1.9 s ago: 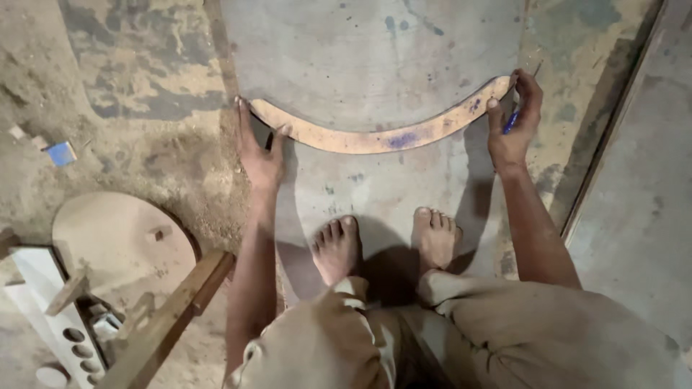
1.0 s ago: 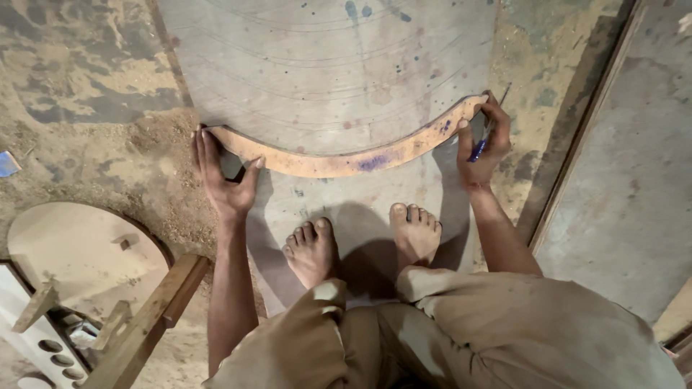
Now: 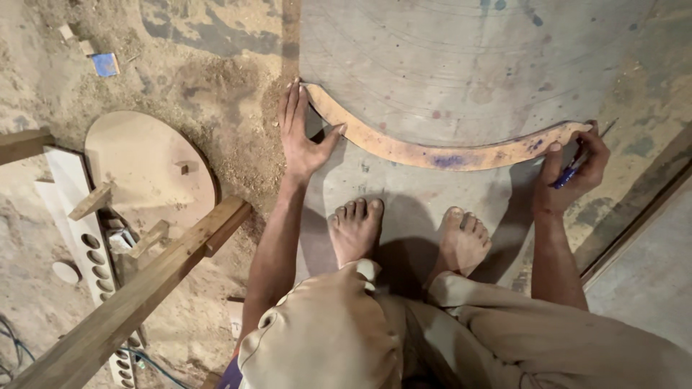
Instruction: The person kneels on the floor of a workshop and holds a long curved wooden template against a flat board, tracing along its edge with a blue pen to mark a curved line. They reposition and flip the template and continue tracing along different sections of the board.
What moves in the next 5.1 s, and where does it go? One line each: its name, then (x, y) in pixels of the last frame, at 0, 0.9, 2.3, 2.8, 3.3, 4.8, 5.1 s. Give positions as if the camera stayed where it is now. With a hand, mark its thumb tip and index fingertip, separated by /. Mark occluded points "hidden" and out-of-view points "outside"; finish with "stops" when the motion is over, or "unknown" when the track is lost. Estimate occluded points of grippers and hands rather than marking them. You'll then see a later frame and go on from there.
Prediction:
blue pen: (576, 163) (572, 168) (575, 161) (577, 160) (451, 106) (577, 119) (619, 110)
left hand: (341, 124)/(301, 87) (336, 131)/(298, 94) (380, 157)/(367, 144) (434, 202)/(437, 161) (429, 195)/(438, 159) (428, 211)/(436, 165) (427, 208)/(435, 166)
right hand: (558, 141)/(582, 133) (557, 145)/(582, 134) (551, 141)/(582, 132) (550, 139)/(584, 131) (424, 106)/(420, 94) (555, 135)/(549, 133) (583, 124)/(581, 116)

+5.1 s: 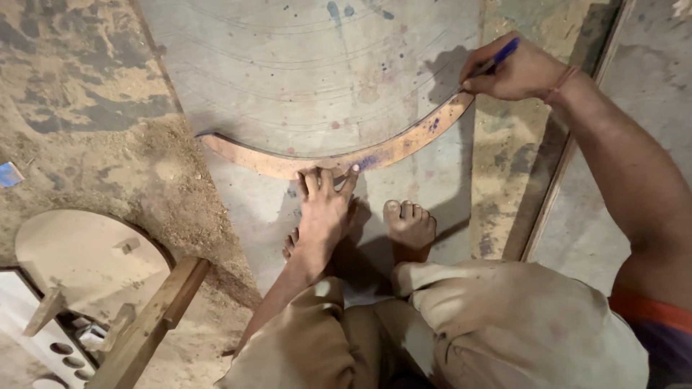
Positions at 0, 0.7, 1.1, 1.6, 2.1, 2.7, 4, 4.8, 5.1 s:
curved wooden template: (342, 165) (347, 160) (347, 157) (361, 150) (361, 152) (344, 156) (334, 168) (338, 166) (340, 163)
blue pen: (492, 64) (425, 174) (424, 162) (320, 167) (225, 172) hidden (489, 141) (477, 122) (473, 126)
left hand: (362, 207)/(354, 166) (340, 177)/(348, 163) (365, 156)/(365, 140) (388, 146)/(376, 133) (382, 147)/(378, 138) (379, 160)/(366, 147) (343, 152)/(372, 159) (231, 139)/(186, 119) (231, 149)/(195, 131)
right hand: (468, 86)/(465, 79) (411, 166)/(406, 148) (409, 158)/(405, 140) (296, 210)/(279, 189) (233, 163)/(209, 139) (292, 204)/(281, 189) (473, 112)/(474, 108) (464, 100)/(488, 80) (459, 103)/(482, 86)

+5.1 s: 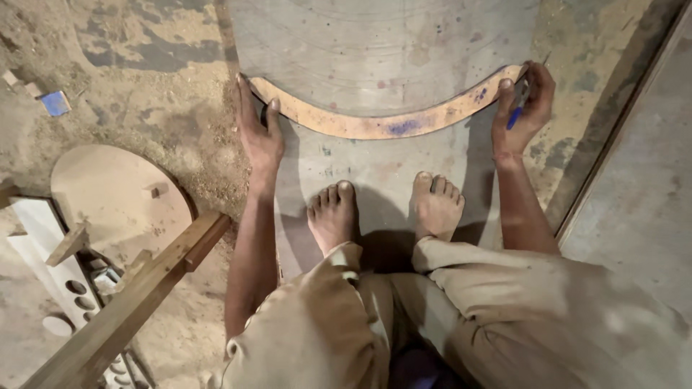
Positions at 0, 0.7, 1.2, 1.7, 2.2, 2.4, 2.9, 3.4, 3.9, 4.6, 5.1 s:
curved wooden template: (378, 129) (378, 160) (379, 158) stops
blue pen: (520, 106) (512, 144) (513, 139) (512, 137) (512, 136) (511, 142) (510, 142) (514, 132) (510, 137) (511, 135) (513, 133)
left hand: (273, 101)/(242, 78) (291, 142)/(248, 118) (291, 143)/(248, 119) (296, 141)/(252, 114) (299, 138)/(252, 112) (298, 143)/(252, 117) (295, 140)/(250, 115) (300, 137)/(256, 112) (298, 139)/(250, 113) (382, 185)/(370, 153) (380, 178)/(372, 149)
right hand: (509, 80)/(535, 64) (502, 119)/(524, 104) (502, 116)/(525, 100) (500, 116)/(522, 98) (498, 114)/(524, 96) (496, 118)/(524, 100) (495, 119)/(524, 99) (498, 117)/(525, 95) (486, 121)/(524, 100) stops

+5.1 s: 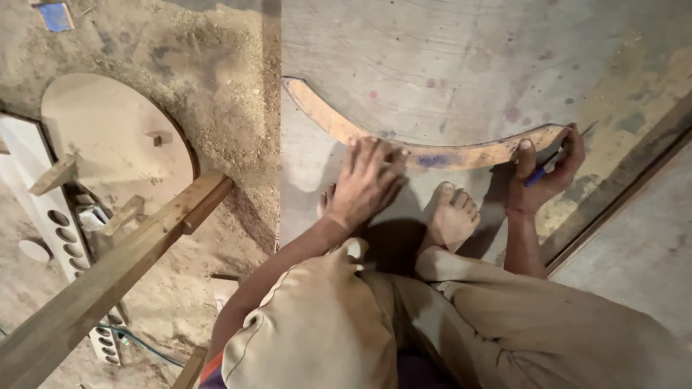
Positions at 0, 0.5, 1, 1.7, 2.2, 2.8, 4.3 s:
blue pen: (548, 164) (544, 168) (547, 171) (546, 169) (548, 169) (506, 154) (484, 144)
left hand: (402, 181)/(402, 149) (291, 104)/(270, 82) (291, 104)/(273, 85) (288, 107)/(271, 83) (421, 200)/(426, 164) (429, 204)/(432, 164) (421, 204)/(428, 163)
right hand: (527, 143)/(572, 131) (522, 147)/(567, 136) (528, 148)/(568, 135) (526, 146)/(570, 131) (529, 147)/(569, 132) (485, 124)/(489, 107) (470, 150)/(477, 150)

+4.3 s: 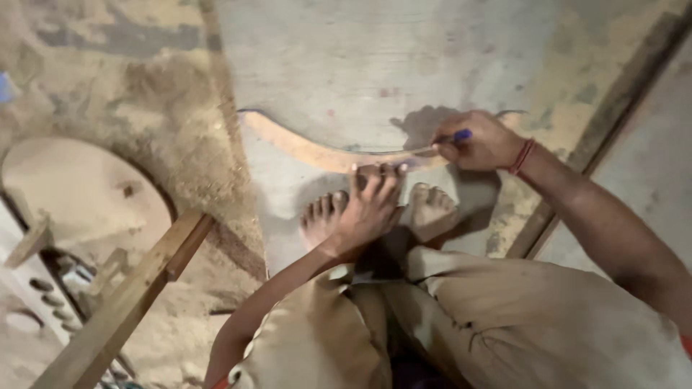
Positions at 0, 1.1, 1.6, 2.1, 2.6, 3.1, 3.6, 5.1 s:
curved wooden template: (378, 162) (381, 164) (387, 163) (384, 152) (392, 155) (386, 154) (382, 163) (381, 160)
blue pen: (451, 138) (560, 160) (475, 183) (339, 218) (249, 156) (373, 213) (533, 164) (416, 219)
left hand: (401, 207)/(400, 167) (395, 205)/(400, 167) (389, 164)/(398, 161) (423, 154)/(423, 122) (424, 153)/(430, 129) (408, 163)/(410, 148) (385, 160)/(409, 167) (394, 255)/(392, 244)
right hand: (439, 147)/(445, 145) (536, 151)/(522, 133) (461, 174)/(460, 154) (334, 194)/(319, 181) (246, 130)/(238, 117) (370, 197)/(362, 184) (515, 149)/(515, 140) (403, 210)/(399, 194)

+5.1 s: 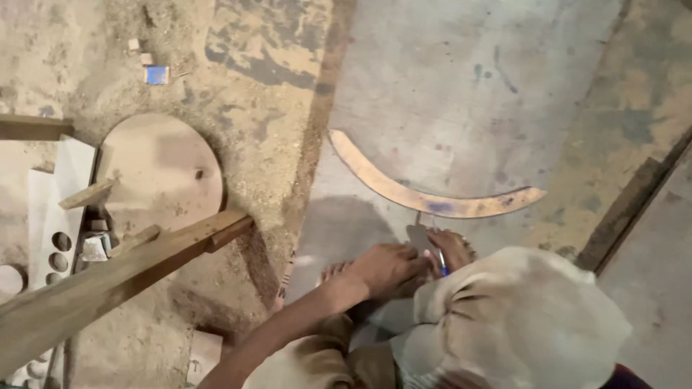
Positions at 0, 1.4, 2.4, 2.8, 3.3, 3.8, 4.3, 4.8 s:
curved wooden template: (422, 202) (410, 205) (406, 231) (410, 229) (411, 227) (406, 228) (410, 227) (412, 230)
blue pen: (441, 260) (531, 227) (523, 254) stops
left hand: (421, 279)/(420, 270) (339, 155)/(315, 128) (334, 193)/(309, 162) (341, 191)/(315, 157) (339, 189)/(316, 156) (334, 189)/(311, 158) (339, 185)/(314, 156) (422, 267)/(417, 232)
right hand: (431, 251)/(432, 234) (521, 207)/(548, 200) (511, 233)/(532, 227) stops

